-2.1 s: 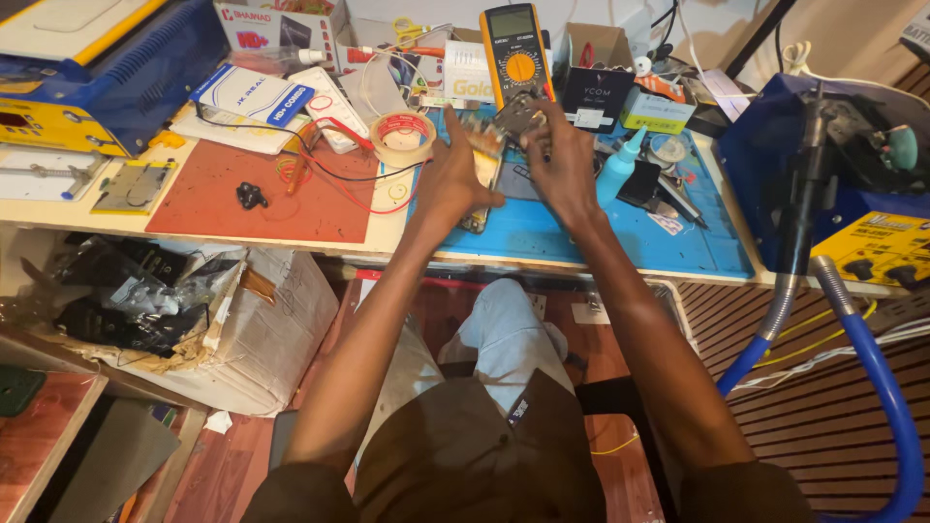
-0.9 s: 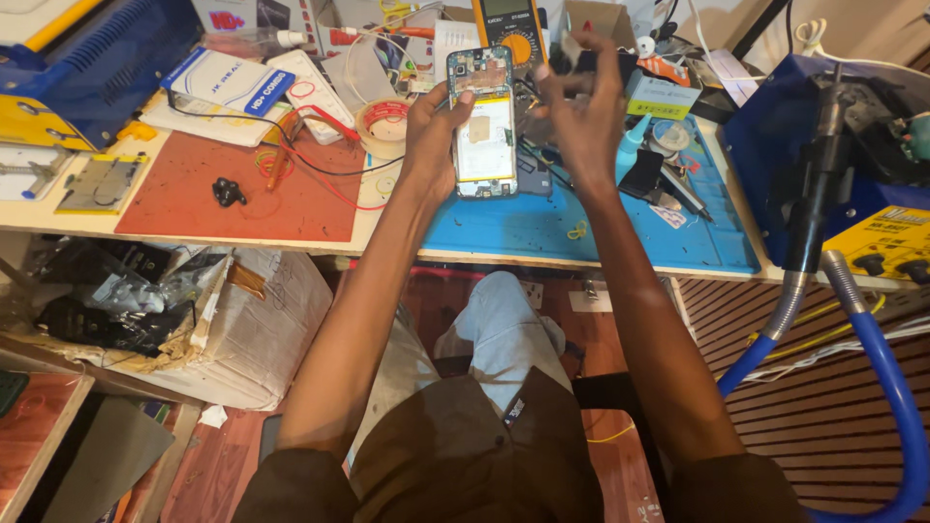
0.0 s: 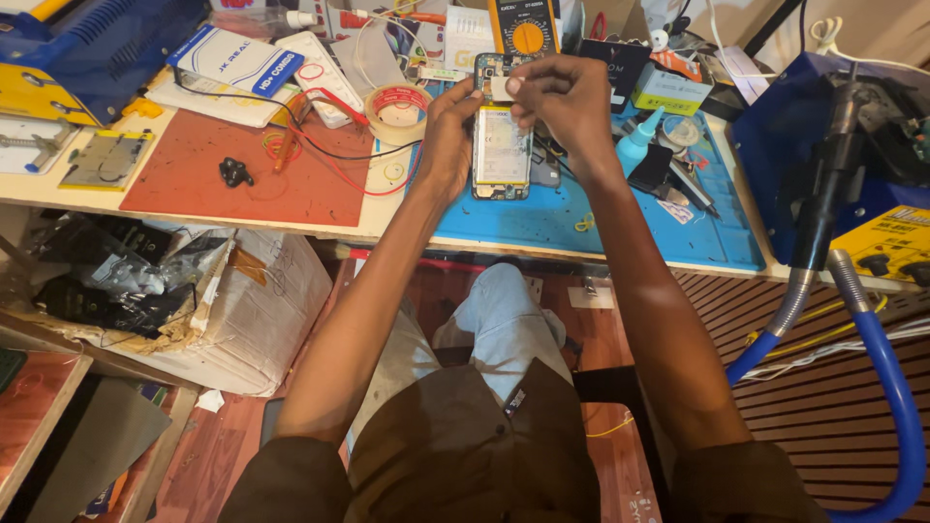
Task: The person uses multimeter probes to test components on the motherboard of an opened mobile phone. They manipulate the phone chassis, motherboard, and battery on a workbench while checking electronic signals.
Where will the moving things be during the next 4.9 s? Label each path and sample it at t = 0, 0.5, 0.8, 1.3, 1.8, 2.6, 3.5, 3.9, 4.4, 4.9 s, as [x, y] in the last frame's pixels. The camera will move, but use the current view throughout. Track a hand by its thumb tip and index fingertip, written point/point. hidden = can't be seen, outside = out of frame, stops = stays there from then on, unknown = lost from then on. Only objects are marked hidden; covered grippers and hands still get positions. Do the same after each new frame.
left hand: [479, 92]/[500, 75] [472, 86]/[497, 83] [477, 83]/[501, 80] [488, 89]/[498, 79] [498, 94]/[498, 82] [498, 91]/[495, 84] [498, 99]/[497, 83] stops
right hand: [511, 82]/[513, 79] [505, 86]/[510, 84] [516, 87]/[520, 84] [509, 89]/[517, 88] [509, 85]/[515, 85] [508, 97]/[513, 83] [525, 100]/[515, 86] [514, 99]/[514, 92] [539, 100]/[522, 96] [522, 102]/[517, 93]

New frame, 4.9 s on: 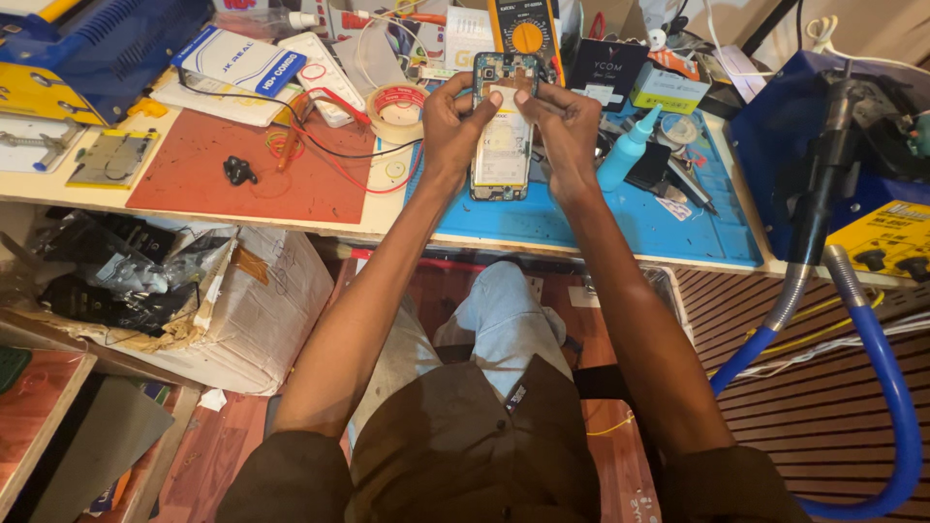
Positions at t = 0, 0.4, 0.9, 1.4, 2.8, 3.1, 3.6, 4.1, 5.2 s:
opened phone with exposed battery and motherboard: [503, 126] [502, 126] [432, 92] [423, 103] [424, 94] [429, 98] [432, 101] [456, 103] [454, 107]
black plastic phone midframe: hidden hidden [530, 101] [526, 105] [503, 81] [511, 109] [514, 74] [499, 70] [498, 69]
left hand: [500, 98]/[499, 81] [500, 99]/[498, 79] [400, 72]/[406, 64] [373, 68]/[412, 49] [446, 71]/[426, 54] [462, 82]/[437, 50] [458, 74]/[446, 53] [485, 87]/[482, 60] [427, 58]/[478, 62]
right hand: [520, 97]/[515, 88] [521, 97]/[515, 89] [551, 88]/[546, 64] [554, 137]/[539, 115] [619, 56]/[593, 55] [577, 90]/[525, 98] [548, 101]/[539, 68] [504, 112]/[521, 66] [499, 123]/[490, 63]

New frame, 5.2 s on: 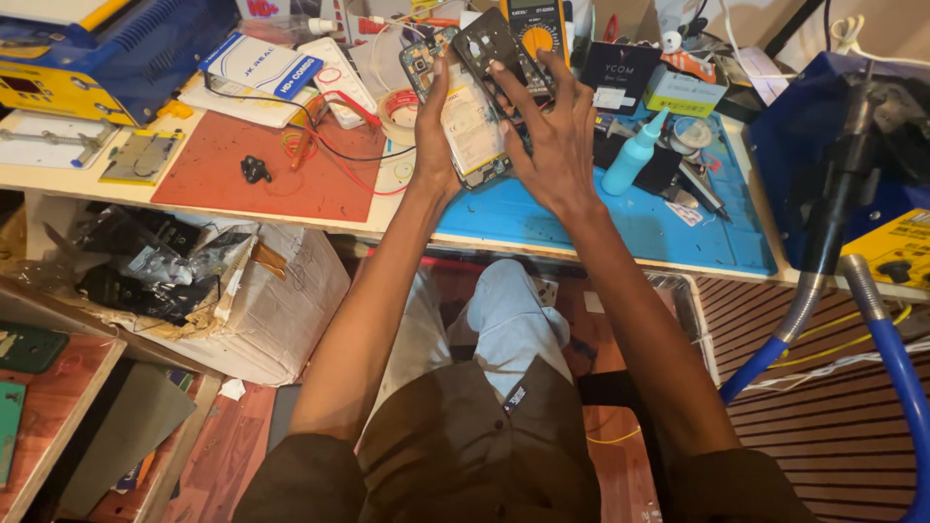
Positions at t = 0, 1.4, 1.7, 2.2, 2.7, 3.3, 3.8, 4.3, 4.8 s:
opened phone with exposed battery and motherboard: [461, 113] [478, 124] stops
black plastic phone midframe: [506, 76] [491, 86] [490, 85] [487, 84] [489, 83] [492, 81] [493, 79] [498, 80] [491, 87]
left hand: [434, 65]/[486, 68] [437, 76]/[490, 70] [440, 75]/[490, 69] [444, 78]/[490, 68] stops
right hand: [506, 129]/[497, 70] [501, 128]/[487, 93] [500, 131]/[488, 94] [500, 132]/[487, 96] [498, 134]/[493, 98] [504, 130]/[495, 99] [507, 128]/[492, 97] [517, 126]/[499, 93] [507, 133]/[493, 100]

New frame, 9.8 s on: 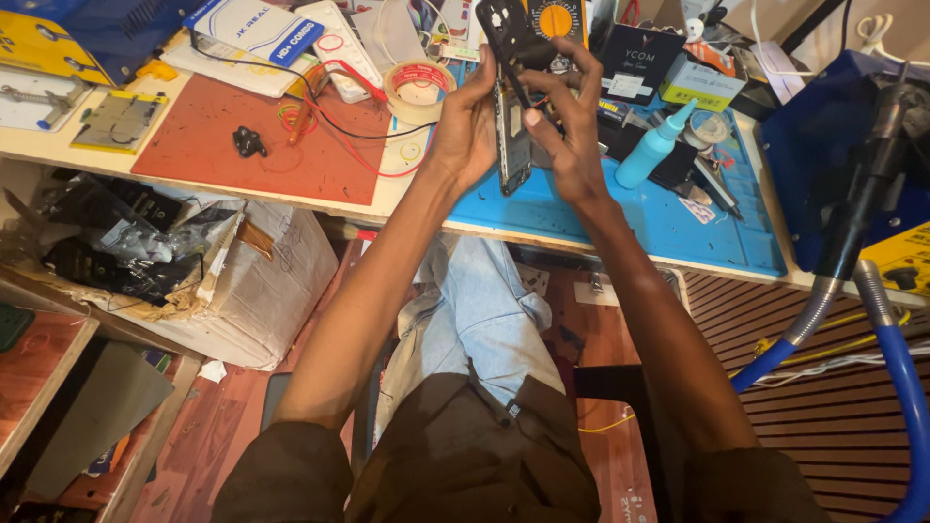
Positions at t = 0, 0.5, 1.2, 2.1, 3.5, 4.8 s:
left hand: [481, 51]/[514, 51] [481, 57]/[515, 55] [479, 59]/[524, 56] [492, 66]/[513, 46] [481, 54]/[528, 56] [481, 59]/[532, 65]

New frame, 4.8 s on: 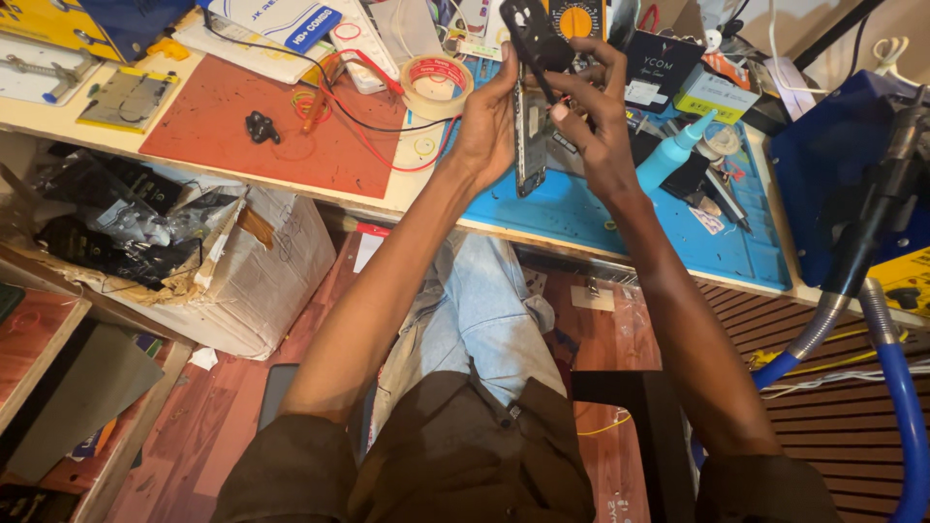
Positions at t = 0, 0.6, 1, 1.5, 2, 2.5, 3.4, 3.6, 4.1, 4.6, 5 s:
left hand: [504, 53]/[556, 62] [512, 64]/[535, 49] [507, 55]/[530, 39] [507, 59]/[530, 48] [504, 46]/[536, 54] [508, 51]/[527, 51] [514, 59]/[521, 52] [513, 59]/[525, 48] [512, 60]/[524, 49] [519, 62]/[529, 45] [524, 63]/[530, 27]
right hand: [555, 116]/[544, 80] [523, 100]/[535, 76] [535, 95]/[539, 72] [531, 102]/[534, 75] [540, 86]/[547, 71] [546, 86]/[556, 73] [543, 88]/[552, 74] [541, 89]/[549, 72] [541, 90]/[548, 73] [545, 94]/[546, 77] [546, 96]/[548, 83]

